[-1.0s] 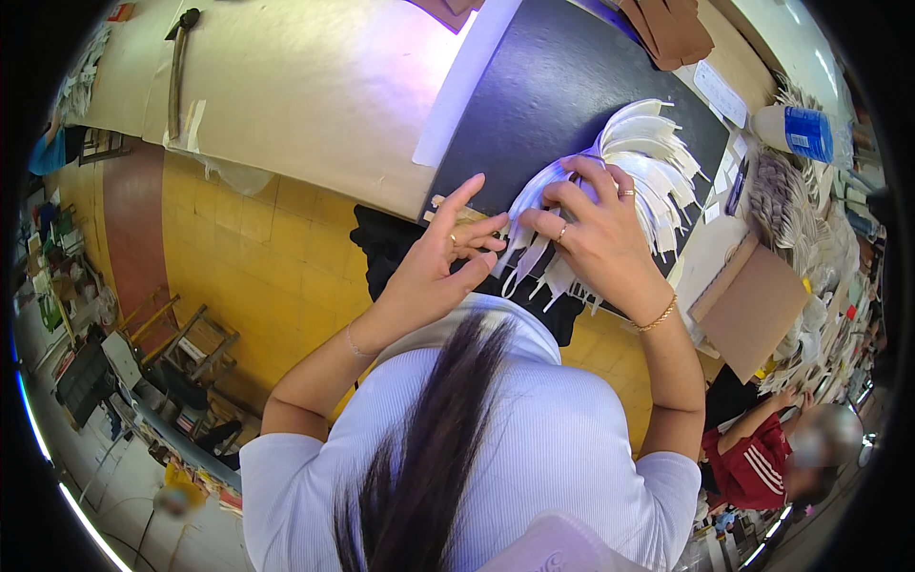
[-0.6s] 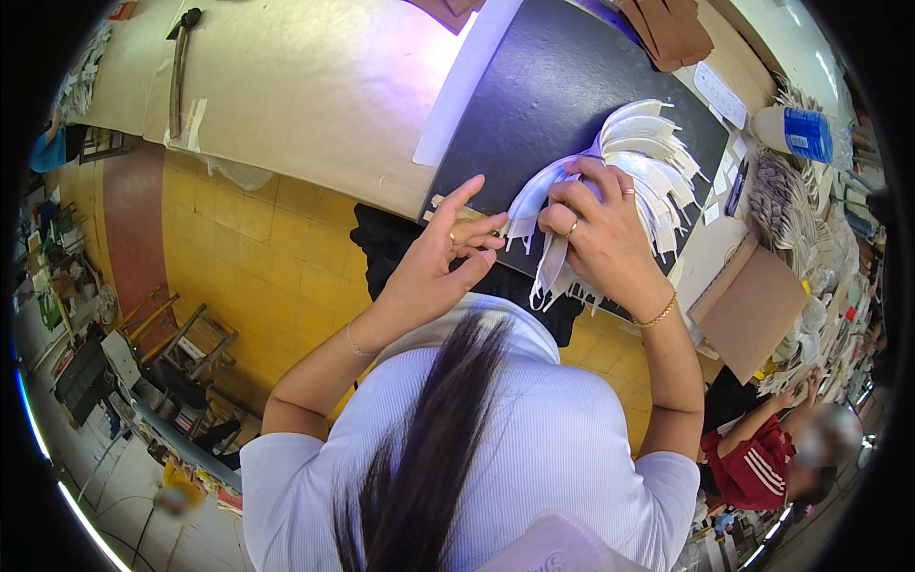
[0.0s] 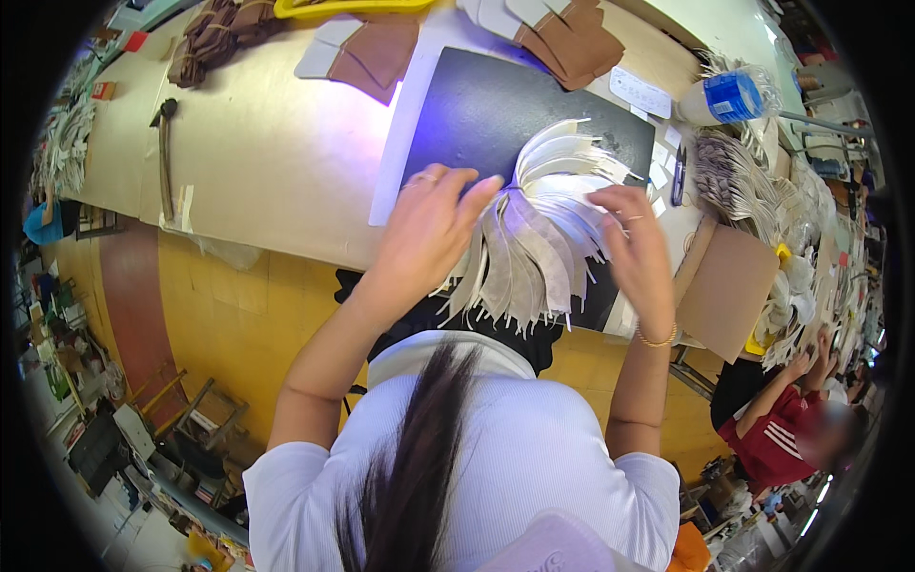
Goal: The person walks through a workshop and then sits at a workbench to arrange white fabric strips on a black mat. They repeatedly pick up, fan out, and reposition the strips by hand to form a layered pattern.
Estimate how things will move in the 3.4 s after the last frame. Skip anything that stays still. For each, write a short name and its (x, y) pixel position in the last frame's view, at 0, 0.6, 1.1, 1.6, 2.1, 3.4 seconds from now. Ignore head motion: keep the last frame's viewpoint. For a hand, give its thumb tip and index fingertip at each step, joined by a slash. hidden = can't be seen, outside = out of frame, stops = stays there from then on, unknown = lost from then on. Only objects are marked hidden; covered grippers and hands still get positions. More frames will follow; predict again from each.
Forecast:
bundle of white fabric strips: (526, 214) (509, 214) (509, 216) (504, 220) (491, 213) (98, 348)
left hand: (488, 186)/(470, 184) (501, 219)/(502, 210) (506, 235)/(518, 212) (503, 259)/(519, 210) (482, 219)/(506, 183) (89, 382)/(92, 337)
right hand: (603, 225)/(591, 206) (525, 309)/(535, 285) (518, 277)/(522, 263) (521, 261)/(533, 245) (527, 241)/(543, 236) (72, 285)/(98, 280)

